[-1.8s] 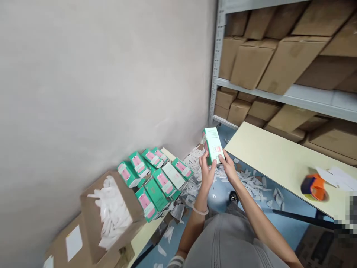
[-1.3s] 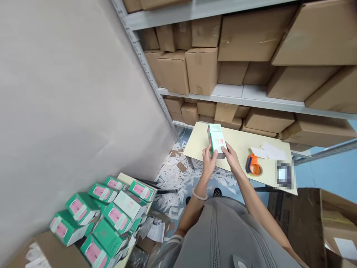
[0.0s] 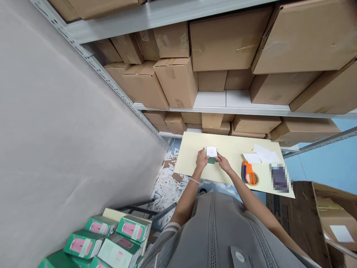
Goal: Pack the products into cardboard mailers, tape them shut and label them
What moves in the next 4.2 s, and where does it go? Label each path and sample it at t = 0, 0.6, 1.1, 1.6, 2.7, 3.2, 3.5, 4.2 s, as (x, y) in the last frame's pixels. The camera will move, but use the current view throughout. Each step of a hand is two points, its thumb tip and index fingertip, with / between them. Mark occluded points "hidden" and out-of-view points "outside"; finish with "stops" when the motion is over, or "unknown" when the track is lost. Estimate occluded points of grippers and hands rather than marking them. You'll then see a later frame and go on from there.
left hand: (209, 157)/(206, 148) (216, 160)/(217, 153) (214, 158)/(215, 155) (212, 156)/(213, 156) (203, 154)/(195, 145) (210, 159)/(214, 154) (211, 158)/(214, 155) (212, 160)/(213, 152)

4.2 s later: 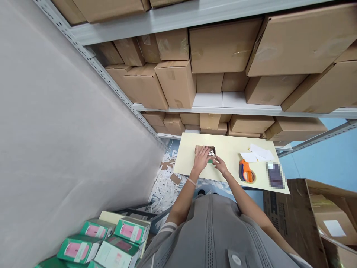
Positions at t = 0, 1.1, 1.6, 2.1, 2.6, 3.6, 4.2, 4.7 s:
green and white product box: (211, 155) (204, 156) (202, 160) (201, 157) stops
pale green bottle: hidden (210, 152) (208, 152) (210, 144) (224, 144) (215, 149) (219, 148) (209, 141)
left hand: (210, 158)/(211, 150) (211, 158)/(209, 145) (212, 157)/(205, 146) (209, 157)/(202, 146) (220, 155)/(213, 137) (208, 148)/(219, 145) (218, 144)/(217, 139) (204, 139)/(207, 136)
right hand: (212, 159)/(213, 154) (213, 155)/(213, 155) (213, 150)/(213, 151) (220, 134)/(224, 137) (237, 137)/(240, 141) (227, 155)/(214, 154) (221, 162)/(230, 149) (242, 152)/(230, 144)

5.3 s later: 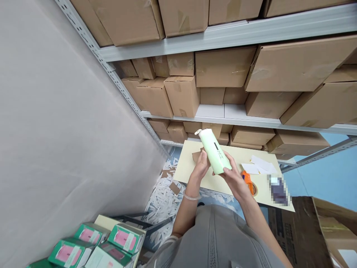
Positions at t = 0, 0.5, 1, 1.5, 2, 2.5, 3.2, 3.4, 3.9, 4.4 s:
pale green bottle: (215, 152) (215, 153) (220, 157) (217, 154) (221, 156) (216, 161) (216, 148) (208, 148) (206, 153) (206, 155)
left hand: (204, 149)/(214, 145) (205, 148)/(214, 149) (208, 148)/(223, 152) (222, 161)/(212, 148) (220, 162)/(220, 149) (218, 163)/(209, 148) (202, 156)/(203, 148) (205, 158)/(204, 148) (208, 160)/(202, 148) (208, 163)/(203, 149)
right hand: (225, 167)/(223, 153) (217, 170)/(231, 152) (216, 165)/(228, 152) (222, 165)/(232, 147) (231, 159)/(235, 155) (231, 162)/(224, 163) (221, 148)/(225, 138) (212, 147)/(213, 138) (207, 155)/(204, 147) (208, 156)/(206, 153)

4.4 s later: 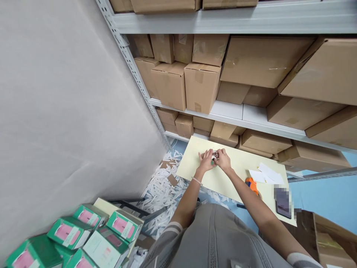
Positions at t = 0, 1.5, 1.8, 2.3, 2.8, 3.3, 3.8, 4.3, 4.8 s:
green and white product box: (214, 159) (214, 159) (218, 158) (220, 160) (221, 162) (217, 161) (205, 147) (197, 140) (197, 142)
left hand: (216, 165)/(213, 149) (198, 152)/(201, 151) (216, 152)/(214, 147) (220, 159)/(217, 149) (223, 159)/(222, 149) (216, 157)/(211, 149) (202, 146)/(198, 142) (195, 139)/(192, 136) (192, 154)/(189, 146)
right hand: (217, 158)/(216, 154) (218, 155)/(216, 153) (219, 157)/(217, 153) (222, 161)/(221, 154) (222, 161)/(219, 156) (219, 158)/(216, 155) (208, 143)/(206, 144) (199, 137)/(198, 139) (208, 153)/(210, 146)

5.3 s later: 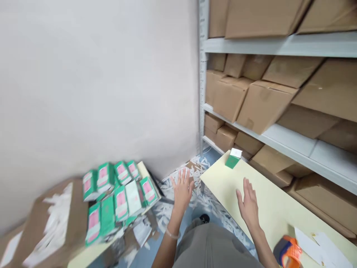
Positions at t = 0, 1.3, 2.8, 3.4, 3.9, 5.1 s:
brown cardboard mailer with white labels: (11, 246) (11, 246) outside outside outside outside
right hand: (237, 193)/(244, 180) outside outside outside outside outside

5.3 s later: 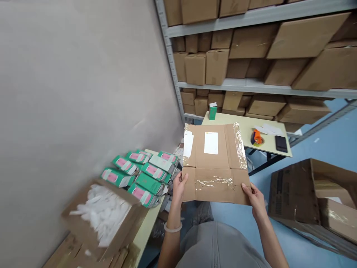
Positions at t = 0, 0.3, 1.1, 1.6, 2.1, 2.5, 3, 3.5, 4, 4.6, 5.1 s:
brown cardboard mailer with white labels: (214, 162) (235, 144) (243, 108) (242, 110) (241, 106) (243, 104) (248, 108) (249, 109) (248, 108) (244, 107) (242, 108)
left hand: (189, 175)/(187, 172) (212, 147)/(210, 147) (238, 115)/(236, 118) (234, 117)/(234, 119) (230, 112)/(231, 112) (229, 112)/(229, 113) (231, 118)/(227, 119) (237, 104)/(233, 100) (229, 108)/(230, 110) (226, 113)/(223, 111) (229, 116)/(227, 115)
right hand: (243, 185)/(241, 182) (254, 168)/(253, 170) (241, 118)/(239, 122) (239, 116)/(240, 120) (252, 115)/(249, 116) (266, 111)/(267, 113) (267, 107)/(268, 107) (265, 109)/(267, 110) (264, 122)/(263, 126) (260, 116)/(260, 117) (250, 120)/(252, 119)

